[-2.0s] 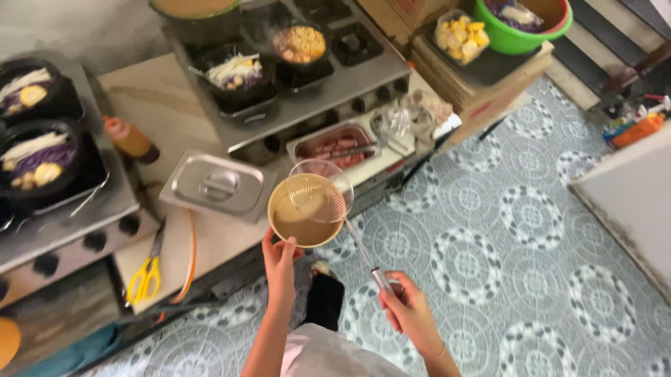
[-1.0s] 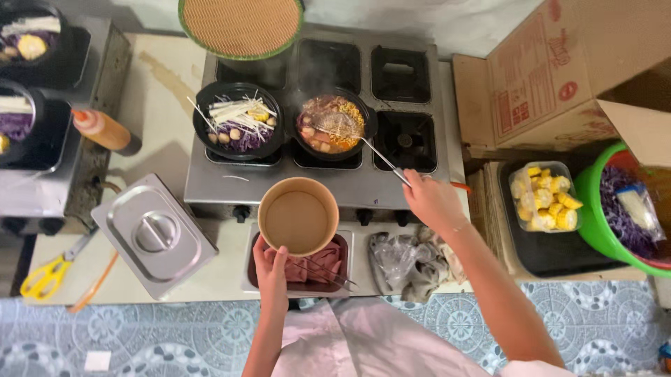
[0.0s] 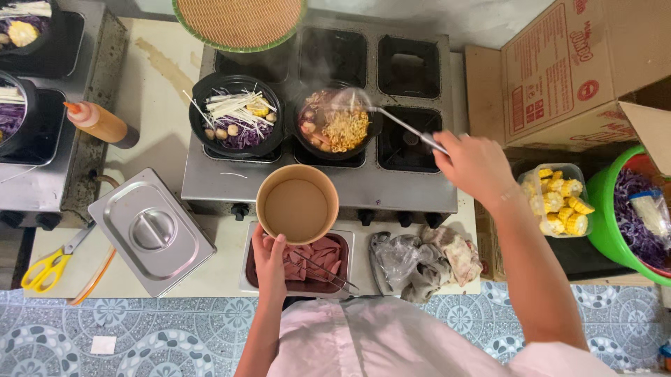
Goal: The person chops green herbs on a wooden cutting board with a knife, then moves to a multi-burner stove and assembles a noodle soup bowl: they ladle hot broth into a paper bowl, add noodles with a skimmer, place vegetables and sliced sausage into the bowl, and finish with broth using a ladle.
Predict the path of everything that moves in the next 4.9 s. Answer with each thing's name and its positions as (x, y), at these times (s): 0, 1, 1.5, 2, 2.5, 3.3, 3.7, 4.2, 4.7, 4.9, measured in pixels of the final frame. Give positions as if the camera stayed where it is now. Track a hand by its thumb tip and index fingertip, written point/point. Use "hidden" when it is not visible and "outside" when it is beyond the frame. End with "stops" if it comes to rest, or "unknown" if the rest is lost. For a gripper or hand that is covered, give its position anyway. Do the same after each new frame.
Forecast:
brown paper bowl: (297, 204) (302, 206) (295, 206) (298, 204) (288, 171) (300, 114) (321, 103) (331, 115) (328, 129) (334, 127)
wire skimmer with metal handle: (375, 109) (371, 104) (364, 129) (365, 137) (374, 126) (421, 48) (373, 99) (374, 118) (401, 86) (387, 98)
clump of yellow noodles: (347, 129) (347, 129) (335, 128) (338, 129) (344, 112) (351, 52) (329, 82) (338, 118) (332, 133) (337, 132)
left hand: (280, 236)/(267, 220) (284, 237)/(271, 221) (280, 237)/(267, 223) (281, 235)/(267, 221) (273, 200)/(254, 188) (297, 130)/(258, 124) (312, 119)/(287, 113) (313, 137)/(294, 127) (300, 151)/(293, 136) (297, 141)/(297, 127)
right hand: (438, 154)/(440, 140) (421, 134)/(426, 126) (407, 159)/(408, 169) (410, 167)/(408, 178) (427, 163)/(418, 168) (507, 105)/(482, 112) (446, 152)/(435, 162) (428, 184)/(432, 164) (459, 172)/(465, 154) (429, 161)/(430, 149)

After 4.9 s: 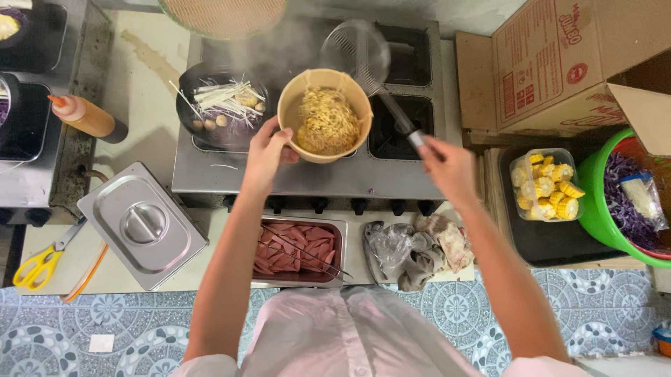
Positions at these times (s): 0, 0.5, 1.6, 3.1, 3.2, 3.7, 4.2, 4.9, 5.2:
brown paper bowl: (324, 116) (314, 129) (312, 126) (260, 148) (261, 149) (271, 157) (269, 161) stops
wire skimmer with metal handle: (376, 86) (357, 74) (384, 76) (349, 96) (350, 101) (356, 98) (352, 103) (343, 127) (351, 128)
clump of yellow noodles: (327, 121) (314, 134) (318, 130) (265, 151) (267, 151) (277, 160) (275, 163) (275, 166) (270, 167)
left hand: (287, 131)/(287, 117) (276, 134)/(281, 128) (273, 138)/(282, 135) (246, 183)/(243, 177) (246, 183)/(243, 178) (256, 190)/(250, 184) (254, 195)/(251, 187) (255, 196)/(250, 188) (250, 196)/(244, 189)
right hand: (420, 148)/(421, 137) (416, 143)/(408, 132) (429, 153)/(428, 138) (391, 143)/(391, 124) (391, 149)/(390, 132) (397, 141)/(397, 124) (401, 141)/(400, 127) (390, 160)/(384, 159) (402, 159)/(395, 158)

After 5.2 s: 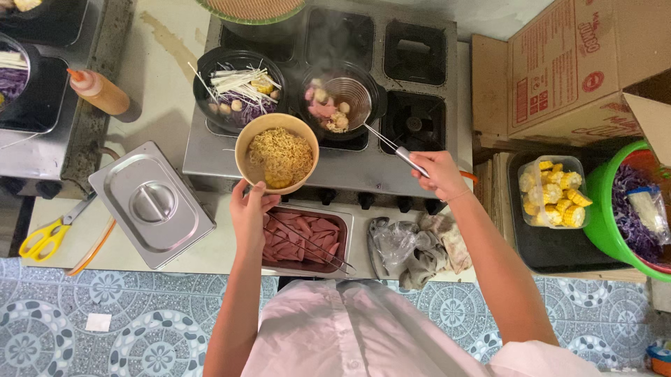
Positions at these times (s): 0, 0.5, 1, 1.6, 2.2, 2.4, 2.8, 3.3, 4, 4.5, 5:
brown paper bowl: (277, 154) (279, 146) (289, 118) (321, 91) (331, 98) (327, 103) (319, 118) (304, 138) (291, 149) (283, 161) (288, 163)
wire skimmer with metal handle: (363, 123) (379, 111) (403, 75) (416, 34) (376, 99) (372, 100) (363, 119) (368, 100) (372, 95) (362, 94) (369, 101)
clump of yellow noodles: (280, 157) (284, 147) (287, 120) (323, 95) (340, 113) (345, 119) (336, 133) (318, 149) (308, 161) (299, 169) (305, 166)
scoop of sausage slices, fish balls and vegetables: (328, 108) (345, 96) (359, 52) (358, 13) (337, 92) (328, 105) (318, 129) (301, 141) (290, 156) (280, 166) (284, 168)
left hand: (259, 183)/(253, 177) (256, 171)/(256, 165) (267, 139)/(254, 135) (297, 105)/(282, 110) (304, 119)/(306, 119) (296, 127)/(301, 126) (288, 143)/(294, 137) (277, 165)/(281, 156) (265, 179)/(269, 173) (258, 190)/(263, 184) (261, 191)/(266, 185)
right hand: (413, 156)/(405, 156) (434, 152)/(424, 156) (472, 129)/(459, 132) (508, 105)/(491, 109) (439, 167)/(442, 145) (437, 175)/(437, 153) (431, 185)/(431, 167) (436, 173)/(431, 157) (431, 165)/(434, 146) (399, 145)/(399, 130) (412, 149)/(413, 134)

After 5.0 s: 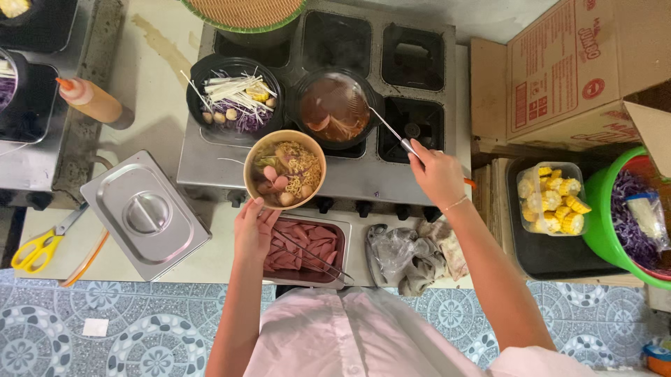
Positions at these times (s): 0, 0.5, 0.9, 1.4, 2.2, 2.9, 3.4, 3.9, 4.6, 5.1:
brown paper bowl: (285, 170) (273, 169) (288, 151) (315, 118) (312, 143) (318, 145) (334, 165) (357, 204) (356, 212) (347, 218)
wire skimmer with metal handle: (367, 108) (351, 131) (375, 100) (370, 118) (360, 155) (352, 158) (319, 135) (331, 154) (349, 158) (375, 162)
scoop of sausage slices, fish balls and vegetables: (281, 174) (271, 174) (284, 154) hidden hidden hidden hidden hidden hidden hidden
left hand: (258, 200)/(263, 192) (248, 200)/(256, 194) (261, 179)/(265, 172) (287, 146)/(290, 140) (278, 164)/(282, 161) (291, 169)/(291, 162) (300, 181)/(303, 174) (316, 204)/(318, 195) (318, 208)/(319, 198) (318, 217)/(292, 197)
right hand: (410, 156)/(411, 141) (398, 168)/(390, 166) (431, 152)/(421, 152) (439, 189)/(441, 168) (445, 199)/(433, 185) (426, 216)/(425, 195) (431, 191)/(426, 166) (426, 156)/(414, 151) (445, 163)/(431, 145) (490, 147)/(472, 130)

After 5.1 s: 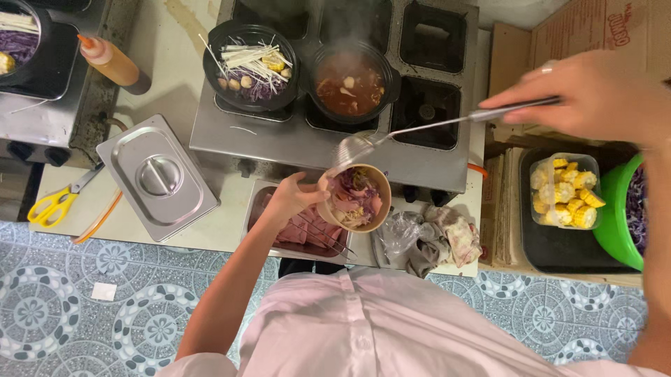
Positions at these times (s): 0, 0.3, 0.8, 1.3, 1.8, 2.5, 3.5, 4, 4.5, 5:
brown paper bowl: (354, 198) (344, 181) (323, 154) (315, 146) (307, 163) (292, 161) (298, 163) (289, 152) (297, 120) (323, 100)
wire skimmer with metal handle: (388, 137) (394, 135) (384, 155) (399, 88) (377, 63) (371, 103) (389, 73) (363, 106) (386, 71) (366, 95)
left hand: (326, 194)/(301, 175) (312, 180)/(296, 169) (283, 162)/(288, 158) (282, 168)/(287, 161) (275, 191)/(280, 178) (261, 190)/(267, 176) (264, 190)/(272, 178) (259, 182)/(266, 172) (269, 151)/(271, 141) (292, 131)/(295, 122)
right hand: (508, 126)/(490, 108) (530, 147)/(511, 123) (500, 188)/(473, 171) (484, 155)/(486, 132) (432, 99)/(423, 79) (427, 128)/(420, 126) (452, 90)/(450, 79) (415, 141)/(410, 135) (452, 128)/(445, 122) (443, 162)/(443, 142)

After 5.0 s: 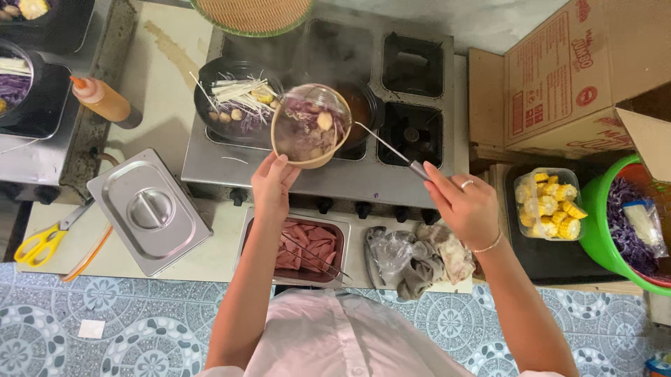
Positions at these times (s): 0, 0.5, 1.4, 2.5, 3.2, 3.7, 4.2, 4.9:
brown paper bowl: (310, 127) (298, 170) (299, 181) (292, 180) (280, 173) (295, 149) (303, 140) (292, 167)
wire skimmer with metal handle: (351, 123) (343, 147) (324, 194) (360, 95) (352, 122) (364, 103) (345, 137) (369, 95)
left hand: (281, 158)/(284, 149) (270, 202)/(272, 193) (285, 208)/(283, 203) (274, 209)/(277, 202) (259, 205)/(262, 196) (270, 179)/(276, 170) (278, 174)/(284, 165) (269, 201)/(274, 191)
right hand: (428, 183)/(427, 164) (414, 212)/(415, 194) (383, 240)/(378, 223) (407, 139)/(404, 125) (408, 139)/(405, 135) (436, 155)/(433, 143) (430, 199)/(429, 183) (440, 167)/(443, 150)

